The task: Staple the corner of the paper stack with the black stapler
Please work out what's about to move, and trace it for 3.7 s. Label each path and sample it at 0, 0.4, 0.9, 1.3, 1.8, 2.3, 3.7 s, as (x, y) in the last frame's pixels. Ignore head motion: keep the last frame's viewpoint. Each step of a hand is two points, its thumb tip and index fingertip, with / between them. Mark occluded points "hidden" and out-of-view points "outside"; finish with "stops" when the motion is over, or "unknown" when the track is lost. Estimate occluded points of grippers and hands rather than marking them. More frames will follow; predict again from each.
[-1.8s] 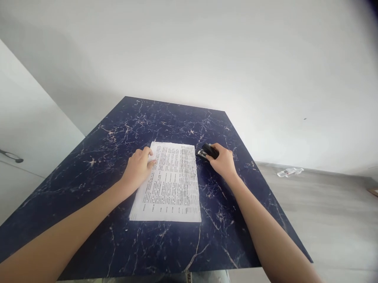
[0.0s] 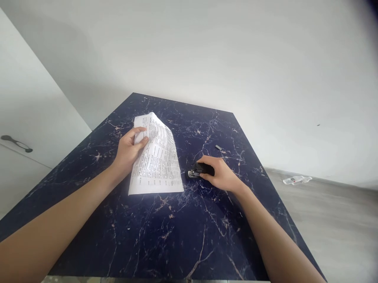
stack of printed white paper: (155, 156) (156, 161) (154, 153) (160, 159) (160, 160) (160, 160) (161, 168)
black stapler: (201, 171) (201, 170) (201, 170) (198, 173) (191, 176) (189, 178) (178, 163)
left hand: (149, 139)/(148, 131) (154, 150)/(151, 137) (177, 174)/(184, 160) (184, 189)/(191, 167) (181, 193)/(192, 171) (181, 194)/(191, 172) (158, 156)/(156, 166)
right hand: (203, 174)/(198, 169) (204, 174)/(198, 169) (203, 173)/(197, 168) (198, 178)/(191, 173) (186, 171)/(188, 179) (185, 173)/(186, 177) (180, 169)/(184, 166)

